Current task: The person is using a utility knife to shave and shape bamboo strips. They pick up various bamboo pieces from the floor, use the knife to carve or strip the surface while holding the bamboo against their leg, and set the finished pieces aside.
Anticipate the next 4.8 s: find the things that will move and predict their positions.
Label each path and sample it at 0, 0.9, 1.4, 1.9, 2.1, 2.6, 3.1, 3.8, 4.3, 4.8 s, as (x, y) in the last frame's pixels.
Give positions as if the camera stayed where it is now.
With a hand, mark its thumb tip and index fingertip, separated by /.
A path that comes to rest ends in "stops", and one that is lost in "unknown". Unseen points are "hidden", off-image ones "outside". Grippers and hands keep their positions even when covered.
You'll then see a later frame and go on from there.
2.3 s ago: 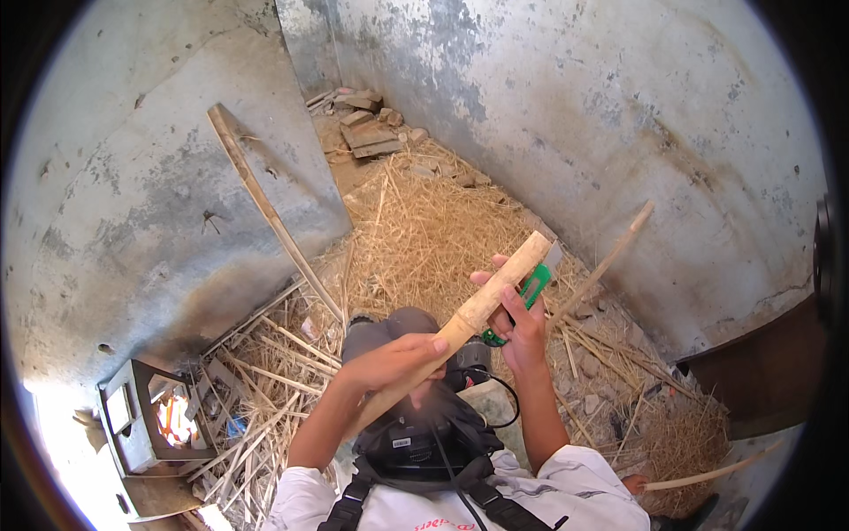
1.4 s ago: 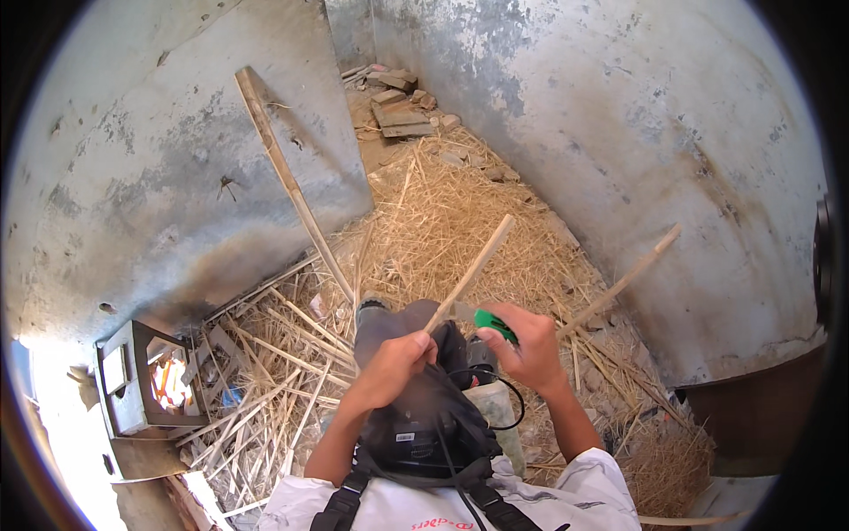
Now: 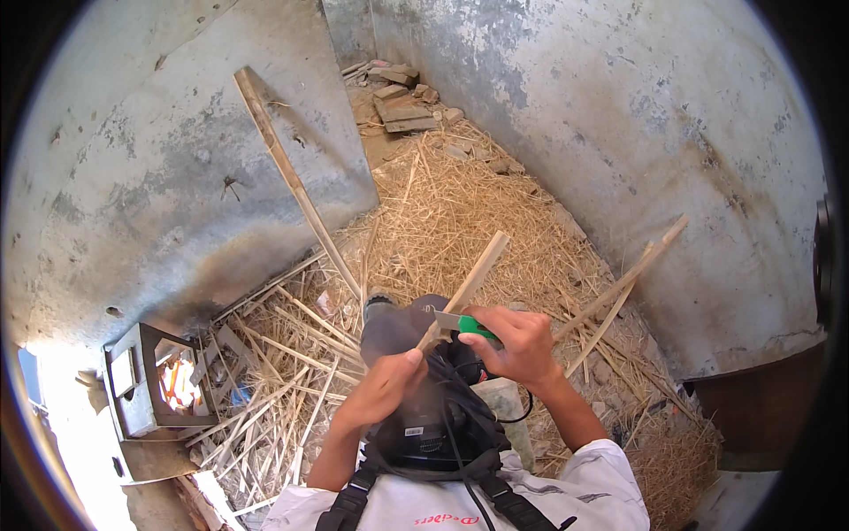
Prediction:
green utility knife: (470, 325) (553, 271) (512, 273) (477, 324) (467, 329) (569, 230) (543, 267) (539, 290) (624, 329) (656, 386)
pale flat bamboo strip: (432, 335) (401, 335) (422, 343) (416, 341) (416, 340) (420, 368) (360, 114) (359, 138) (638, 239) (694, 353)
left hand: (414, 349)/(417, 383) (386, 333)/(406, 368) (412, 339)/(421, 366) (429, 351)/(420, 341) (425, 352)/(414, 342) (430, 382)/(415, 374) (388, 152)/(361, 146) (263, 48)/(309, 75) (510, 159)/(514, 150) (454, 307)/(450, 302)
right hand: (460, 336)/(470, 312) (538, 271)/(532, 257) (472, 285)/(467, 257) (464, 335)/(470, 311) (453, 342)/(464, 319) (560, 227)/(559, 229) (531, 268)/(522, 269) (500, 302)/(508, 267) (610, 311)/(609, 306) (656, 374)/(663, 378)

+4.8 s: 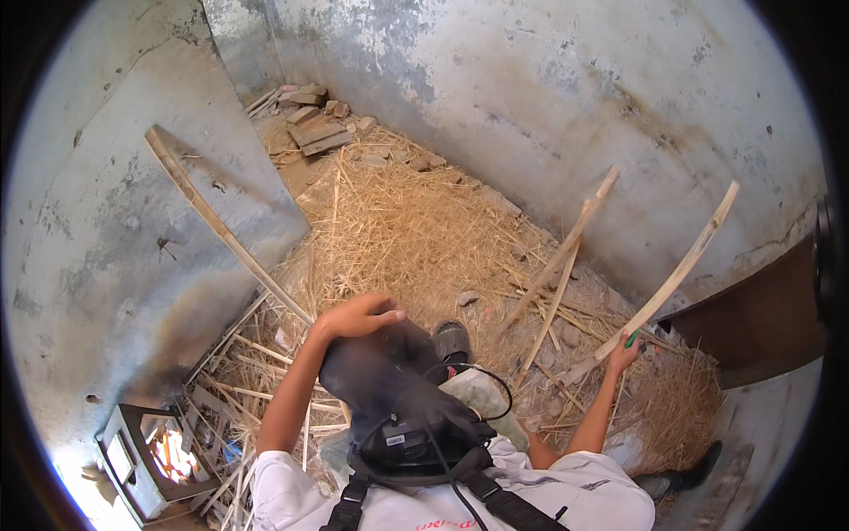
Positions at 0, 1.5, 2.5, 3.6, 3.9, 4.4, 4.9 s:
green utility knife: (630, 340) (596, 352) (602, 338) (626, 310) (622, 312) hidden hidden
pale flat bamboo strip: (659, 299) (614, 304) (613, 300) (638, 275) (635, 276) stops
right hand: (627, 329)/(635, 331) (586, 349)/(584, 351) (594, 335)/(593, 340) (616, 306)/(615, 304) (613, 306)/(612, 306) (550, 356)/(548, 361) (526, 392)/(525, 394)

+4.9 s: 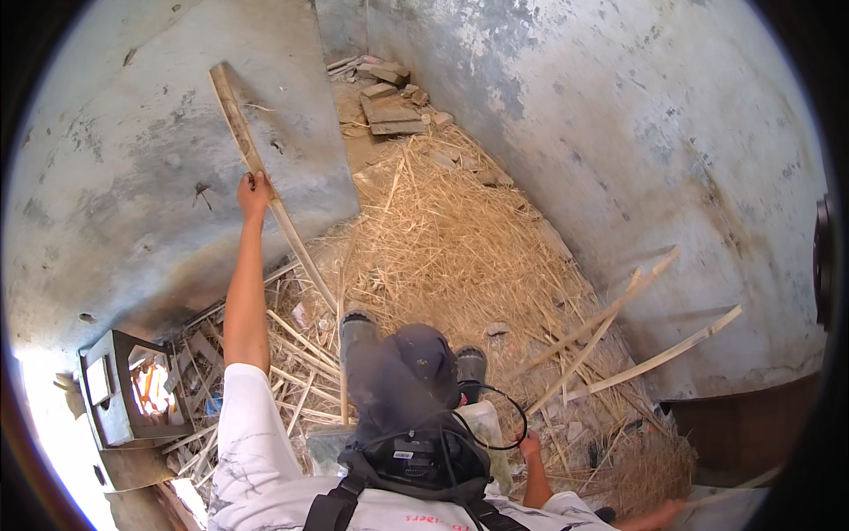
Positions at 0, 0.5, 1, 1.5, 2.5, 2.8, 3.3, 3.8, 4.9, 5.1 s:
green utility knife: hidden hidden hidden (598, 356) (492, 352) (497, 336) (568, 315) (486, 366) (562, 371) (580, 363)
bamboo strip with a dangling splinter: (267, 190) (287, 199) (276, 210) (343, 212) (476, 394) (455, 398) (439, 399) (451, 397) (532, 237) (503, 170)
left hand: (261, 170)/(258, 173) (278, 181)/(281, 184) (275, 198)/(279, 198) (330, 229)/(331, 220) (411, 389)/(413, 380) (408, 397)/(404, 393) (398, 407)/(404, 420) (405, 405)/(406, 416) (445, 242)/(443, 249) (470, 196)/(475, 192)
right hand: (520, 430)/(518, 431) (498, 429)/(497, 430) (508, 402)/(507, 400) (592, 350)/(589, 334) (481, 357)/(495, 340) (491, 341)/(502, 325) (564, 321)/(563, 314) (473, 373)/(486, 358) (537, 359)/(541, 342) (553, 351)/(563, 322)

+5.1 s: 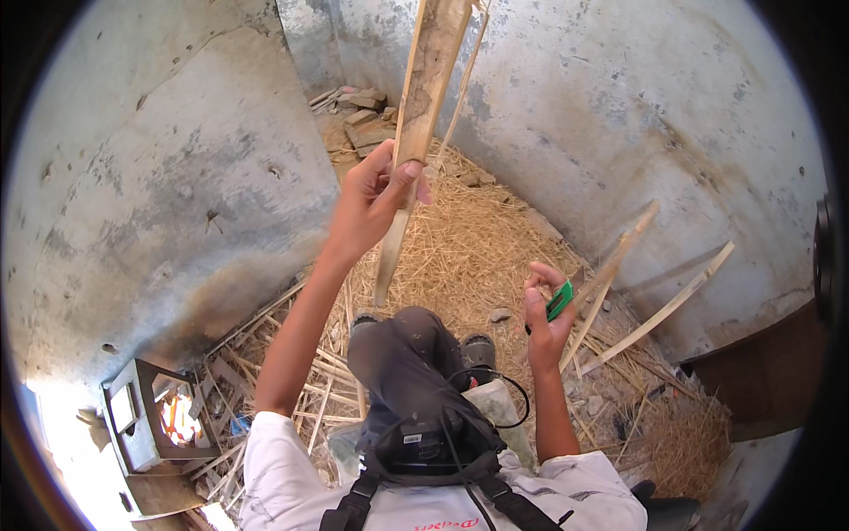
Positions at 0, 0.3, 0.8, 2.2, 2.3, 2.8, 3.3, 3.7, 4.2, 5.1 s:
green utility knife: (558, 300) (543, 276) (579, 332) (653, 336) (658, 331) (652, 333) (649, 338) (631, 344) (586, 361) (569, 376)
bamboo strip with a dangling splinter: (415, 126) (501, 150) (591, 208) (659, 314) (663, 312) (660, 312) (654, 317) stops
left hand: (416, 161)/(424, 161) (495, 181)/(504, 177) (597, 235)/(597, 222) (329, 419)/(317, 415) (332, 423)/(321, 420) (336, 421)/(334, 428) (337, 419)/(328, 422) (347, 395)/(336, 397) (351, 357)/(346, 369) (345, 359)/(333, 374)
right hand: (528, 291)/(534, 265) (519, 270)/(527, 245) (563, 320)/(566, 313) (648, 326)/(653, 328) (654, 325)/(658, 328) (643, 328)/(638, 332) (646, 331)/(644, 335) (628, 340)/(630, 337) (581, 358)/(579, 357) (561, 373)/(561, 376)

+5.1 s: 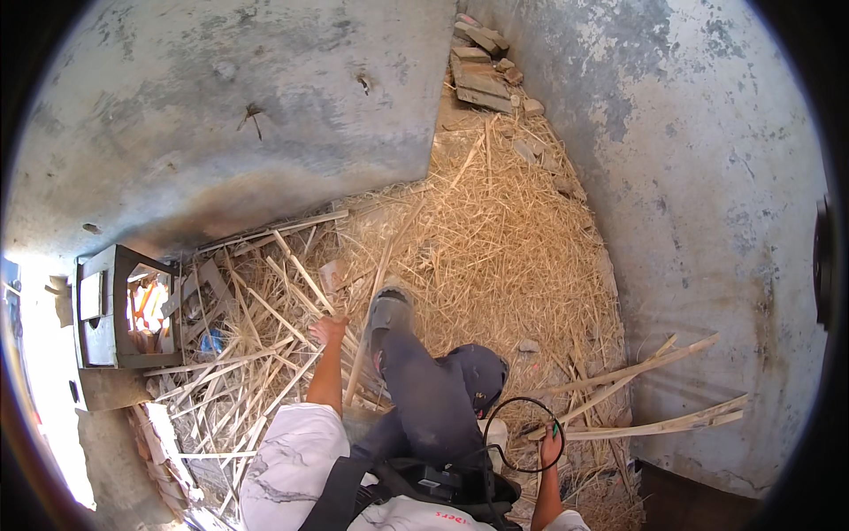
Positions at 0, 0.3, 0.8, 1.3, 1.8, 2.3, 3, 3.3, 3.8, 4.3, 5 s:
green utility knife: (554, 430) (551, 429) (541, 438) (533, 433) (532, 429) (571, 405) (579, 391) (574, 385) (486, 337) (510, 356) (492, 393)
narrow yellowish bamboo strip: (328, 307) (325, 306) (321, 310) (300, 316) (179, 258) (294, 420) outside (542, 529) (483, 438) (555, 483) (546, 492)
left hand: (346, 314)/(327, 324) (336, 308)/(321, 319) (334, 308)/(321, 313) (310, 293)/(305, 304) (203, 195)/(207, 209) (320, 298)/(275, 310) (418, 426)/(376, 418) (397, 392)/(373, 375) (436, 398)/(438, 349) (416, 405)/(411, 336) (416, 412)/(410, 383)
right hand: (550, 425)/(547, 426) (546, 427)/(543, 427) (539, 434)/(536, 435) (529, 432)/(529, 429) (529, 423)/(526, 420) (563, 401)/(558, 395) (551, 382)/(536, 355) (547, 377)/(530, 360) (489, 324)/(476, 305) (516, 344)/(519, 320) (481, 404)/(493, 381)

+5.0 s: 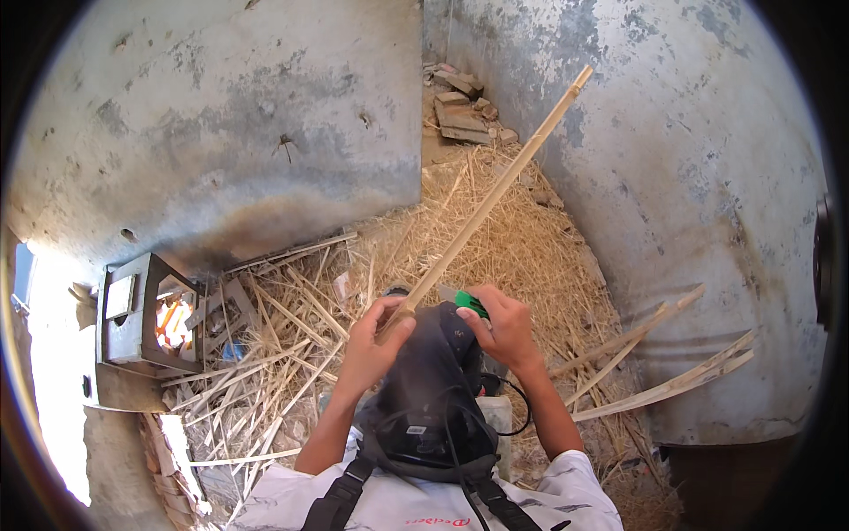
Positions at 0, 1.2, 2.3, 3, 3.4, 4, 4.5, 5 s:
green utility knife: (468, 303) (486, 293) (542, 360) (538, 290) (569, 237) (516, 257) (427, 302) (420, 310)
narrow yellowish bamboo strip: (464, 235) (496, 252) (469, 215) (478, 203) (478, 235) (476, 255) (424, 261) (420, 256)
left hand: (411, 325)/(406, 304) (417, 335)/(399, 330) (380, 343)/(376, 346) (378, 341)/(376, 344) (355, 356)/(346, 351) (323, 361)/(300, 323) (348, 270)/(331, 238) (432, 239)/(424, 225)
right hand: (461, 311)/(468, 294) (479, 294)/(490, 281) (528, 351)/(530, 358) (531, 282)/(523, 292) (560, 223)/(546, 211) (477, 254)/(477, 250) (394, 313)/(397, 299) (394, 320)/(400, 308)

